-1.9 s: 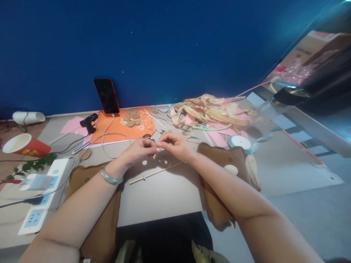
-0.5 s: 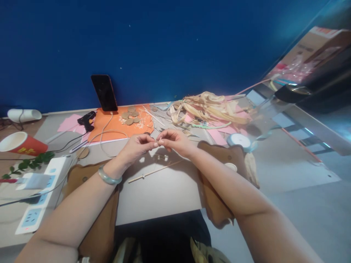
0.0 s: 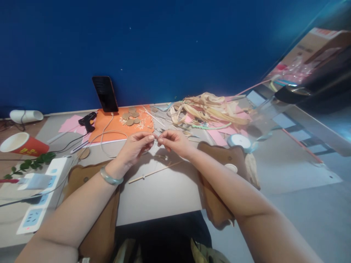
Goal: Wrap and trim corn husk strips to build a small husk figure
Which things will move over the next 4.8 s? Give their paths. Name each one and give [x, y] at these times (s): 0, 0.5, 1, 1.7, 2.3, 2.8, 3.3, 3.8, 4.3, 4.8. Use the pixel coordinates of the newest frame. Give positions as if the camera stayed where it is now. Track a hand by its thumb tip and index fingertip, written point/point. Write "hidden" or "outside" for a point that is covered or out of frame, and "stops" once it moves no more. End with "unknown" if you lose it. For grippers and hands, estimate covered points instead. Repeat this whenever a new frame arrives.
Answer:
left hand: [155, 137]/[155, 138] [157, 142]/[153, 140] [160, 147]/[155, 145] [159, 145]/[154, 144] [158, 142]/[152, 141] [157, 142]/[150, 137] [156, 141]/[153, 136] [155, 141]/[155, 137] [156, 141]/[155, 139] [157, 138]/[154, 136]

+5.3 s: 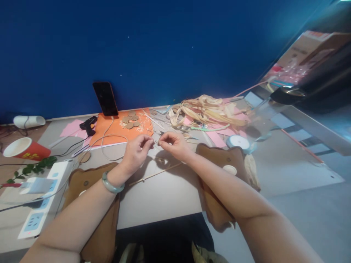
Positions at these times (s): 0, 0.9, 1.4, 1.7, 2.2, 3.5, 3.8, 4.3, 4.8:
left hand: [154, 141]/[153, 142] [157, 146]/[154, 145] [153, 137]/[152, 139] [158, 144]/[153, 146] [155, 142]/[154, 148] [138, 134]/[137, 136] [149, 146]/[148, 147] [157, 148]/[157, 149] [158, 149]/[153, 150]
right hand: [159, 142]/[161, 144] [159, 146]/[159, 149] [160, 145]/[161, 147] [159, 145]/[161, 148] [160, 146]/[161, 148] [166, 158]/[165, 160] [165, 156]/[163, 158] [167, 154]/[164, 154] [159, 143]/[162, 144]

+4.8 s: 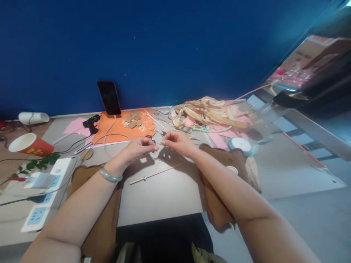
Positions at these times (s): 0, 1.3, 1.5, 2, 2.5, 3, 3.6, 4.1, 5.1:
left hand: [160, 149]/[155, 149] [156, 145]/[151, 149] [159, 146]/[154, 150] [157, 140]/[153, 143] [161, 147]/[159, 150] [156, 138]/[153, 142] [161, 144]/[158, 149] stops
right hand: [161, 142]/[164, 143] [161, 157]/[162, 149] [159, 146]/[160, 140] [161, 140]/[163, 143] [159, 147]/[157, 148] [161, 145]/[160, 147] [158, 146]/[159, 148] [159, 146]/[160, 148] [160, 141]/[161, 141]

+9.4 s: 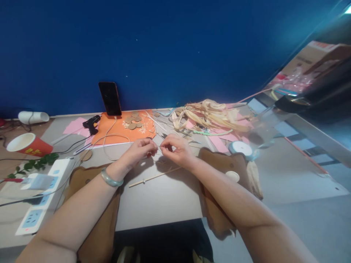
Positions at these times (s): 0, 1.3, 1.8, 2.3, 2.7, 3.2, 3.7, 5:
left hand: [158, 148]/[155, 150] [157, 140]/[156, 145] [159, 146]/[159, 143] [160, 145]/[158, 145] [160, 146]/[158, 148] [159, 145]/[157, 146] [159, 146]/[158, 148] [157, 139]/[154, 149]
right hand: [162, 147]/[162, 150] [161, 143]/[161, 145] [162, 143]/[163, 145] [163, 144]/[162, 144] [163, 145]/[163, 147] [163, 145]/[163, 148] [161, 147]/[162, 149] [162, 140]/[164, 143]

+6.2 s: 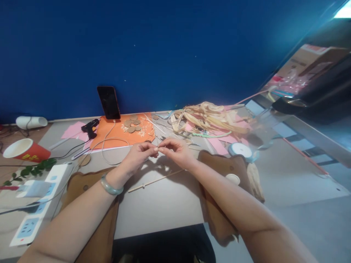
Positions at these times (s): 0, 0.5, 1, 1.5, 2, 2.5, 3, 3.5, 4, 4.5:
right hand: [159, 148]/[160, 148] [158, 149]/[161, 150] [159, 150]/[159, 150] [160, 148]/[160, 149] [160, 150]/[162, 151] [162, 149]/[163, 151] [161, 151]/[161, 153] stops

